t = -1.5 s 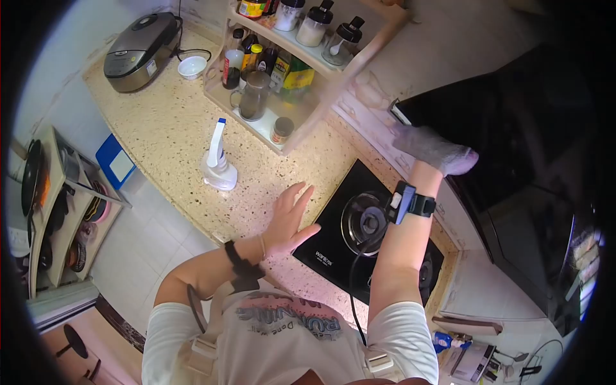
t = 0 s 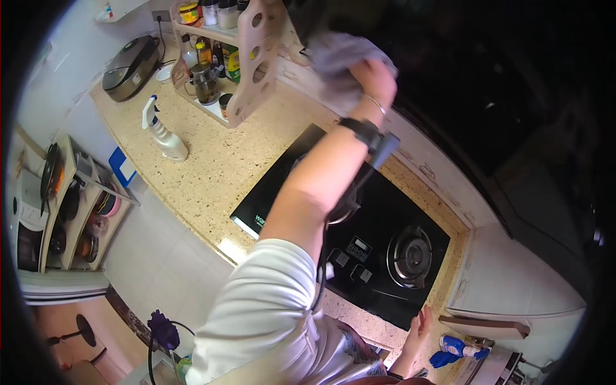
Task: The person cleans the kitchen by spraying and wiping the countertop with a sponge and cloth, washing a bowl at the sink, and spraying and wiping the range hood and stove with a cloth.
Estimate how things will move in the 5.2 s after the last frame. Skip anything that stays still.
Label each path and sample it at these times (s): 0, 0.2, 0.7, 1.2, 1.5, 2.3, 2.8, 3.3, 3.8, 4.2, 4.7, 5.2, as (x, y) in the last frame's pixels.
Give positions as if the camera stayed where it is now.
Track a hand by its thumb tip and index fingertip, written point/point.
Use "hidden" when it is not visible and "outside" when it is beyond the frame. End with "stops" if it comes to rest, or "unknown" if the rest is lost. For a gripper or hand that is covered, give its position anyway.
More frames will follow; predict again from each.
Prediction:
gray cleaning cloth: (345, 64) (344, 59) (447, 101) (449, 36) (561, 255) hidden (545, 269) (460, 173) (405, 114) (504, 235) (471, 184) (295, 36)
left hand: (373, 49)/(379, 55) (382, 53)/(384, 49) (453, 114)/(450, 106) (443, 49)/(437, 33) (559, 232)/(569, 226) unknown
right hand: (414, 319)/(426, 306) (397, 314)/(409, 300) (403, 311)/(414, 298) (400, 304)/(413, 292) (403, 307)/(418, 295) (406, 307)/(421, 294) (400, 320)/(413, 310) (390, 304)/(401, 293) (376, 300)/(388, 287) (385, 330)/(396, 323) (389, 322)/(398, 313) (362, 288)/(375, 272)

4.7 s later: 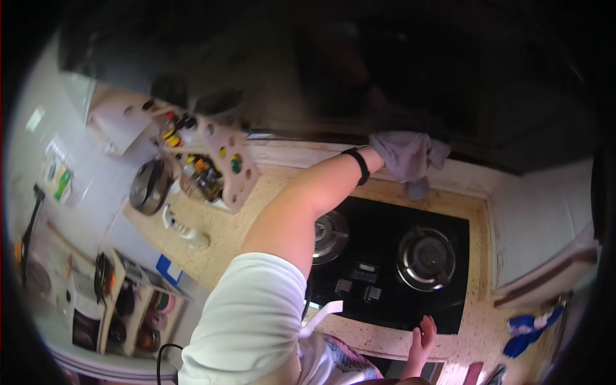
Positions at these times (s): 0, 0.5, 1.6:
gray cleaning cloth: (409, 157) (217, 137) hidden
left hand: (421, 165)/(421, 157) (223, 130)/(227, 121) unknown
right hand: (416, 330)/(425, 318) (352, 300)/(358, 282) (421, 341)/(437, 328)

